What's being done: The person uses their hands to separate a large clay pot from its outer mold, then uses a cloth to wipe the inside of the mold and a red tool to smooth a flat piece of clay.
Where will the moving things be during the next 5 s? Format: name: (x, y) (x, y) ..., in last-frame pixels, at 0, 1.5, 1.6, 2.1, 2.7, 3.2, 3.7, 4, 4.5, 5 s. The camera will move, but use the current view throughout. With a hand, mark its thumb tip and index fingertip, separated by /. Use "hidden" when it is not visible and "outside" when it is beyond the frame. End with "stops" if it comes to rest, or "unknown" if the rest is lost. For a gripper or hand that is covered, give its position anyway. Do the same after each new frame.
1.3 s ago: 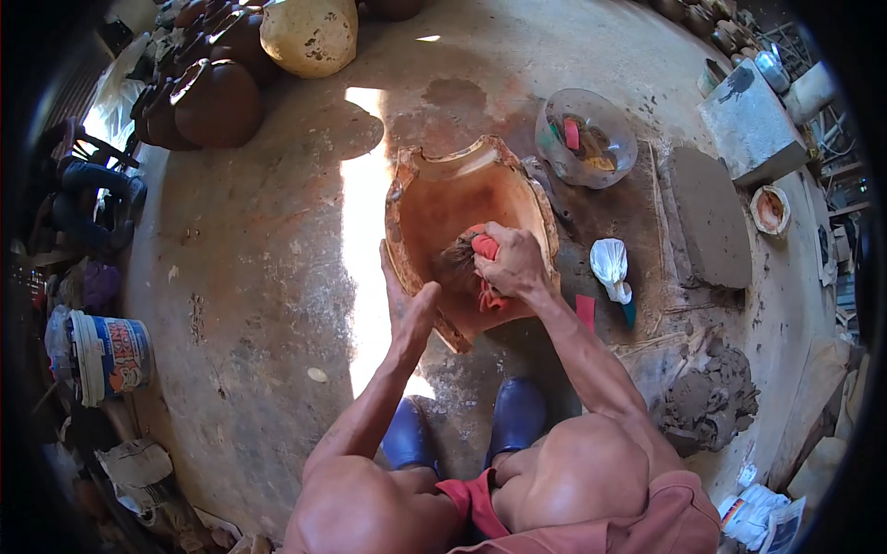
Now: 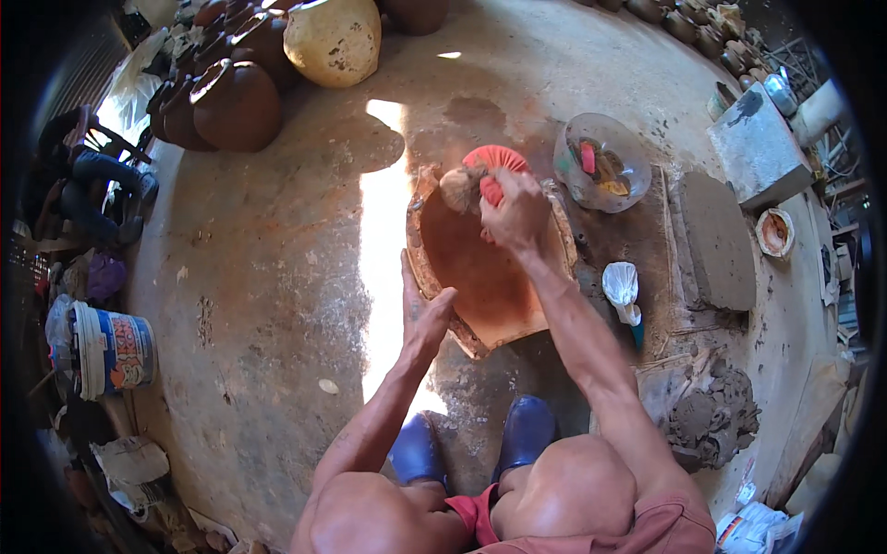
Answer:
terracotta-stained pot mold half: (485, 270) (436, 297) (436, 305) (403, 299) (455, 278) stops
red cloth bundle: (486, 177) (319, 322) stops
pink-red flat scraper: hidden (587, 336) (586, 343) (551, 357) (654, 363) (595, 182) (604, 168) (667, 228) (709, 203) (661, 198)
left hand: (457, 298)/(417, 257) (366, 330)/(358, 290) (369, 340)/(360, 302) (333, 318)/(303, 301) (586, 360)/(541, 325) (779, 352)/(764, 348) (789, 347)/(776, 352) (780, 349)/(764, 353) (783, 326)/(769, 323) (782, 322)/(768, 318)
right hand: (489, 196)/(496, 171) (591, 354)/(587, 315) (594, 357)/(588, 319) (574, 364)/(584, 352) (688, 347)/(684, 347) (602, 179)/(607, 179) (614, 157)/(618, 162) (683, 206)/(682, 203) (714, 203)/(715, 206) (685, 186)/(679, 184)

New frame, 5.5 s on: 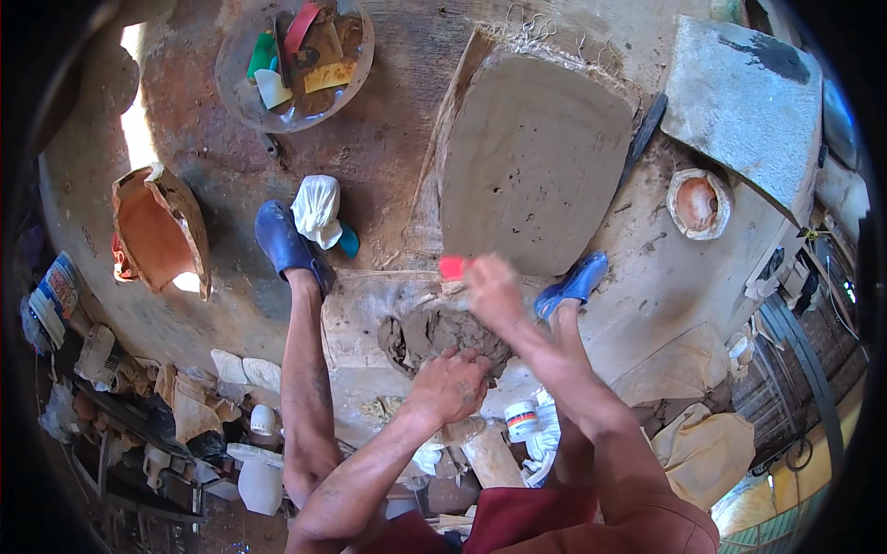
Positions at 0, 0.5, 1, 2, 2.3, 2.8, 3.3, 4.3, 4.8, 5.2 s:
pink-red flat scraper: (453, 267) (484, 176) (513, 187) (583, 96) (516, 258) (606, 101) (529, 285) (571, 276) (546, 53) (442, 242)
left hand: (478, 385)/(478, 365) (496, 393)/(499, 372) (483, 383)/(487, 358) (496, 376)/(499, 355) (500, 377)/(509, 356) (500, 371)/(503, 348) (498, 378)/(502, 355) (468, 315)/(470, 299) (489, 333)/(489, 310) (474, 322)/(475, 300)
right hand: (474, 279)/(467, 265) (505, 192)/(494, 173) (534, 198)/(531, 199) (602, 108)/(596, 102) (527, 270)/(522, 253) (626, 112)/(618, 103) (546, 292)/(544, 278) (572, 273)/(570, 277) (543, 65)/(543, 70) (464, 259)/(455, 244)

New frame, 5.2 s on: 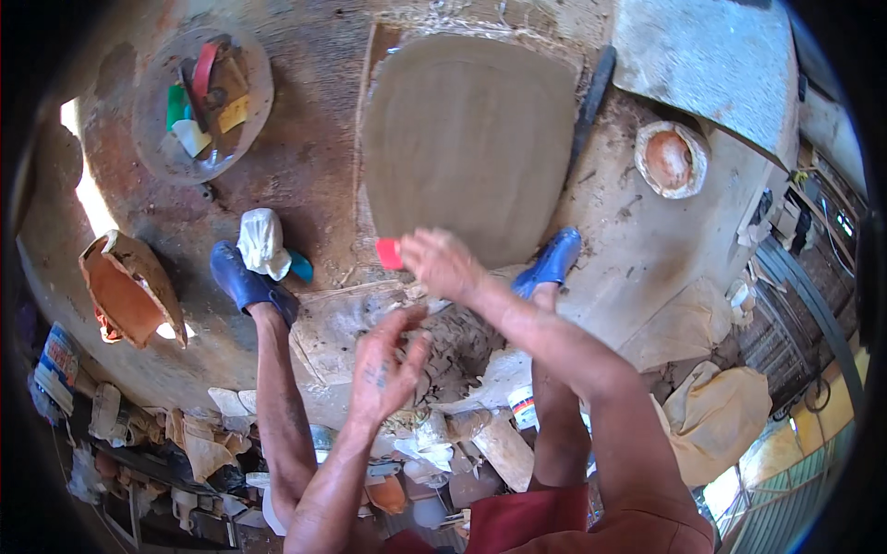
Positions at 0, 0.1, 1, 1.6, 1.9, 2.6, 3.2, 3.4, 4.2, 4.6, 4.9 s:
pink-red flat scraper: (389, 253) (427, 307) (621, 306) (511, 242) (579, 178) (529, 395) (596, 200) (589, 243) (268, 146) stops
long black bow cutter: (590, 107) (590, 107) (649, 221) (690, 269) (708, 270) (659, 288) (671, 293) (668, 306) (621, 317) (740, 373) (745, 353)
left hand: (424, 337)/(423, 313) (429, 328)/(426, 307) (555, 307)/(533, 298) (510, 399)/(498, 402) (532, 407)/(521, 409) (505, 397)/(503, 399) (510, 401)/(506, 404) (499, 391)/(492, 398) (567, 391)/(561, 389) (603, 222)/(585, 232) (645, 281)/(622, 262)
right hand: (416, 266)/(404, 253) (442, 311)/(441, 309) (628, 316)/(619, 312) (550, 246)/(540, 233) (592, 198)/(589, 189) (548, 399)/(527, 388) (604, 215)/(604, 205) (590, 256)/(586, 256) (575, 332)/(583, 314) (634, 420)/(636, 397) (651, 404)/(657, 385)

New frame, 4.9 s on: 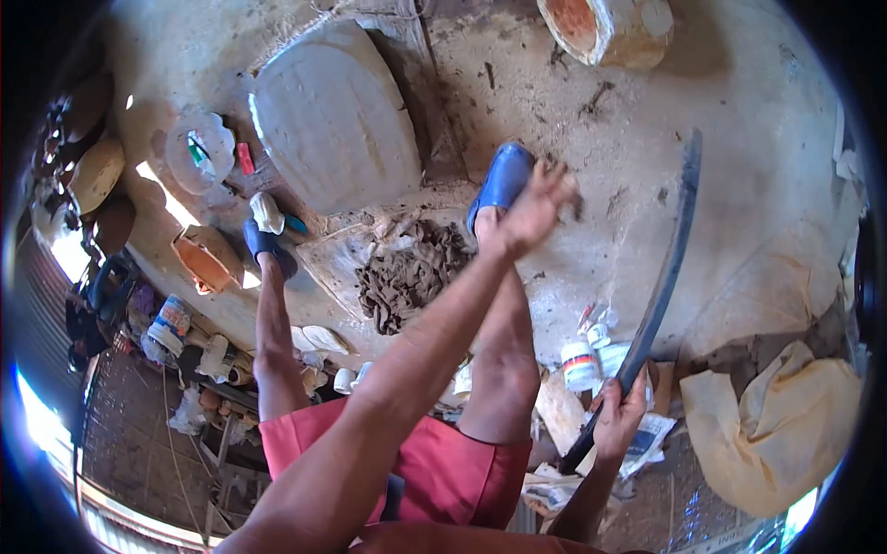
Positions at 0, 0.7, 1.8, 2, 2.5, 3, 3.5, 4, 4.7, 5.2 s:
long black bow cutter: (660, 298) (346, 161) (293, 65) (295, 65) (295, 68) (295, 75) (304, 68) (307, 67) (331, 133) (355, 203)
left hand: (573, 185)/(558, 167) (266, 177)/(261, 152) (240, 113)/(244, 97) (243, 116)/(248, 98) (242, 122)/(248, 105) (241, 122)/(247, 107) (239, 116)/(246, 101) (240, 114)/(245, 99) (265, 165)/(271, 150) (296, 221)/(299, 206)
right hand: (613, 378)/(637, 351) (525, 195)/(544, 165) (429, 17)/(408, 3) (424, 16)/(404, 3) (423, 20)/(404, 6) (429, 41)/(409, 22) (432, 32)/(417, 17) (432, 24)/(424, 11) (465, 119)/(459, 98) (480, 205)/(474, 184)

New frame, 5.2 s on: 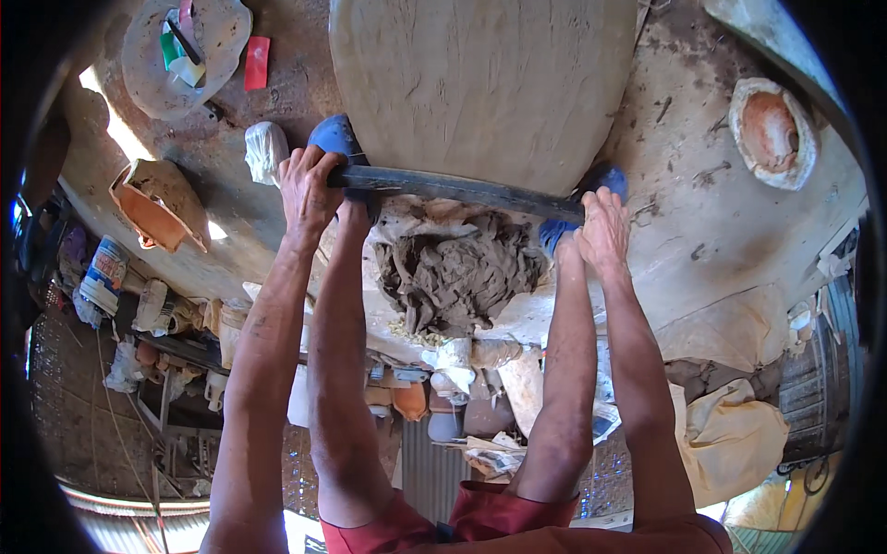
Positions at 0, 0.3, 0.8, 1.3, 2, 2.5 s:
long black bow cutter: (455, 188) (449, 214) (454, 236) (637, 132) (629, 148) (629, 148)
flat gray clay slab: (478, 83) (478, 83) (478, 83) (478, 83) (483, 82) (432, 74)
left hand: (330, 182)/(341, 161) (333, 204)/(344, 184) (339, 213)/(338, 192) (518, 67)/(568, 24) outside outside
right hand: (584, 228)/(587, 203) (567, 246)/(570, 226) (570, 261)/(574, 246) (592, 203)/(616, 196) (555, 172)/(588, 177) (509, 159)/(520, 166)

